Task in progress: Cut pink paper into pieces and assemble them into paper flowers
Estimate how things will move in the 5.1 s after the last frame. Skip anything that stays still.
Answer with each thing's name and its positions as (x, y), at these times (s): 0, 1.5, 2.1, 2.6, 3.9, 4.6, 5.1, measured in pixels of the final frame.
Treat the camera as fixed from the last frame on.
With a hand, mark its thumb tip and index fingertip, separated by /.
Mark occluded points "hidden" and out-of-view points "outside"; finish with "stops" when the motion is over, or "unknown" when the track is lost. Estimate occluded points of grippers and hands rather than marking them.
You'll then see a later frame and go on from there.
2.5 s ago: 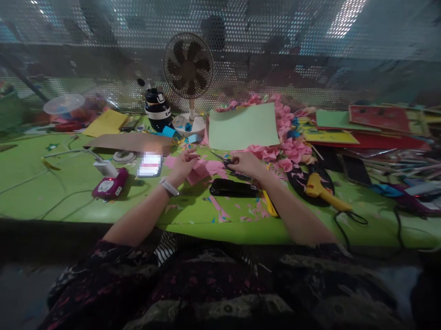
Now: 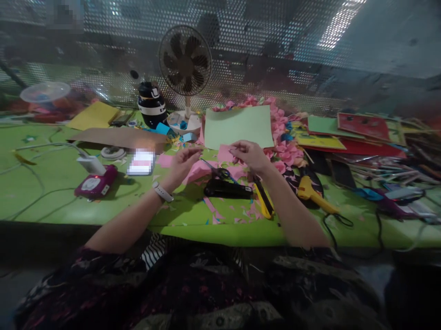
small pink paper square: (226, 153) (209, 158) (210, 158) (210, 158) (208, 160) (213, 158) (213, 161)
left hand: (201, 153)/(203, 151) (211, 162)/(212, 155) (210, 160)/(212, 157) (210, 158)/(211, 157) (210, 165)/(208, 155) (206, 162)/(206, 150) (206, 163)/(206, 151)
right hand: (228, 150)/(228, 150) (213, 157)/(219, 160) (213, 156)/(219, 160) (213, 155)/(222, 157) (211, 167)/(217, 170) (218, 165)/(222, 166) (214, 163)/(223, 167)

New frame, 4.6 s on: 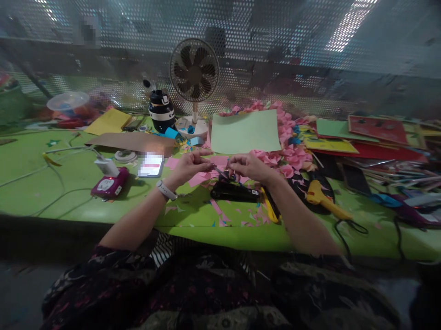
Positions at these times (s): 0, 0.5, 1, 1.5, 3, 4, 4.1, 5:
left hand: (214, 166)/(213, 154) (214, 166)/(214, 155) (214, 157)/(213, 162) (216, 162)/(211, 168) (221, 167)/(221, 167) (221, 169)/(222, 173) (221, 171)/(222, 176) (219, 173)/(216, 178)
right hand: (225, 168)/(229, 169) (221, 166)/(230, 170) (217, 162)/(222, 170) (222, 168)/(217, 168) (217, 162)/(221, 165) (219, 161)/(226, 167) (217, 165)/(227, 172) (216, 167)/(225, 177)

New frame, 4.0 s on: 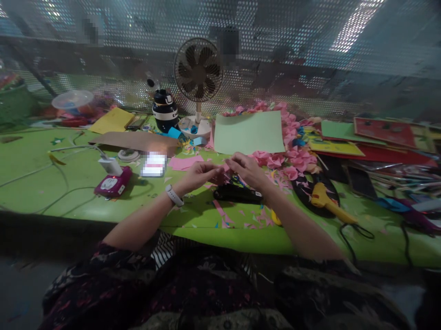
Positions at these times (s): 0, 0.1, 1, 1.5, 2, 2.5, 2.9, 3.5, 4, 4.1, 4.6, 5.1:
dark-handled scissors: hidden hidden hidden hidden (226, 174) (230, 166) (231, 159) (225, 164) stops
small pink paper square: (225, 168) (223, 169) (220, 170) (220, 167) (216, 161) (214, 156) (210, 151) stops
left hand: (225, 170)/(226, 174) (225, 172)/(226, 177) (223, 174)/(219, 179) (223, 170)/(221, 173) (218, 161)/(215, 165) (216, 157)/(213, 160) (212, 153)/(210, 158) stops
right hand: (223, 162)/(229, 168) (221, 165)/(230, 173) (220, 168)/(228, 178) (224, 164)/(233, 173) (227, 182)/(233, 179) (231, 174)/(238, 172) (226, 164)/(233, 165) (221, 178)/(224, 172) (219, 176)/(225, 173) (219, 177)/(225, 173) (218, 174)/(227, 173) (218, 170)/(228, 173)

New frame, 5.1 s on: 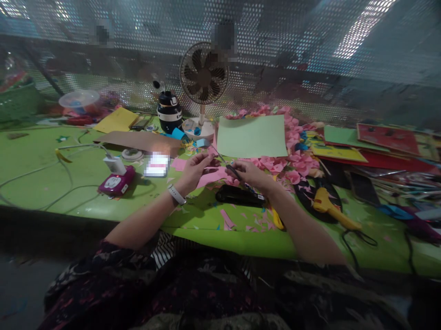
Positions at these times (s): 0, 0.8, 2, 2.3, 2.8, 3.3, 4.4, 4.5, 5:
dark-handled scissors: (227, 165) (228, 165) (229, 165) (230, 165) (248, 157) (249, 163) (246, 164) (242, 161) hidden
small pink paper square: (213, 153) (213, 154) (214, 155) (213, 154) (214, 158) (214, 160) (216, 164) (218, 165) (229, 173)
left hand: (216, 155)/(213, 159) (214, 154)/(212, 158) (215, 155)/(214, 159) (215, 154)/(213, 158) (208, 152)/(213, 158) (215, 161)/(215, 156) (218, 161)/(217, 162) (221, 163)/(219, 164) (230, 174)/(226, 174)
right hand: (221, 172)/(231, 175) (221, 173)/(231, 177) (222, 172)/(231, 177) (223, 172)/(231, 176) (247, 162)/(254, 164) (253, 167)/(256, 169) (254, 174)/(249, 177) (248, 171)/(242, 174) (232, 169)/(230, 170)

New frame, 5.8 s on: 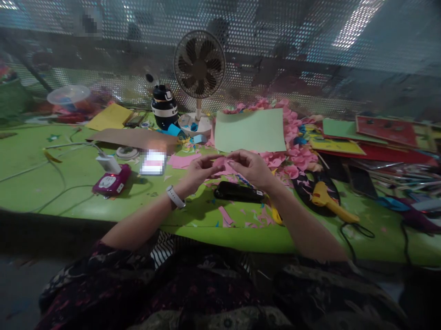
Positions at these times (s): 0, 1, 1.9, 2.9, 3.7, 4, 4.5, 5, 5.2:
pink paper petal: (227, 169) (222, 166) (223, 166) (221, 164) (221, 163) (222, 162) (223, 160) (222, 161) (221, 163)
left hand: (224, 166)/(222, 158) (225, 167)/(219, 168) (224, 164)/(222, 166) stops

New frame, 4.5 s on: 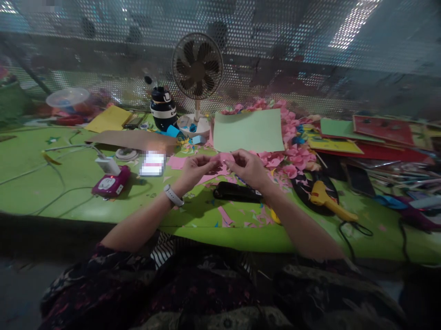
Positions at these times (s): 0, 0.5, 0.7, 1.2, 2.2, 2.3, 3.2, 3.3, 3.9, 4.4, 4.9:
small pink paper square: (225, 159) (224, 160) (221, 162) (222, 161) (216, 155) (216, 158) (216, 191) stops
pink paper petal: (222, 160) (221, 162) (220, 163) (220, 162) (214, 156) (214, 159) (215, 192) stops
left hand: (221, 162)/(219, 162) (222, 163)/(220, 165) (223, 163)/(220, 165) (220, 162)/(218, 163) (212, 156)/(209, 157) (211, 159)/(208, 160) (217, 189)/(210, 188) stops
right hand: (223, 162)/(227, 162) (225, 164)/(226, 168) (225, 165)/(221, 165) (223, 162)/(228, 164) (239, 150)/(242, 149) (234, 163)/(236, 160) (218, 170)/(216, 169) (213, 169)/(211, 168) (210, 168)/(208, 171) stops

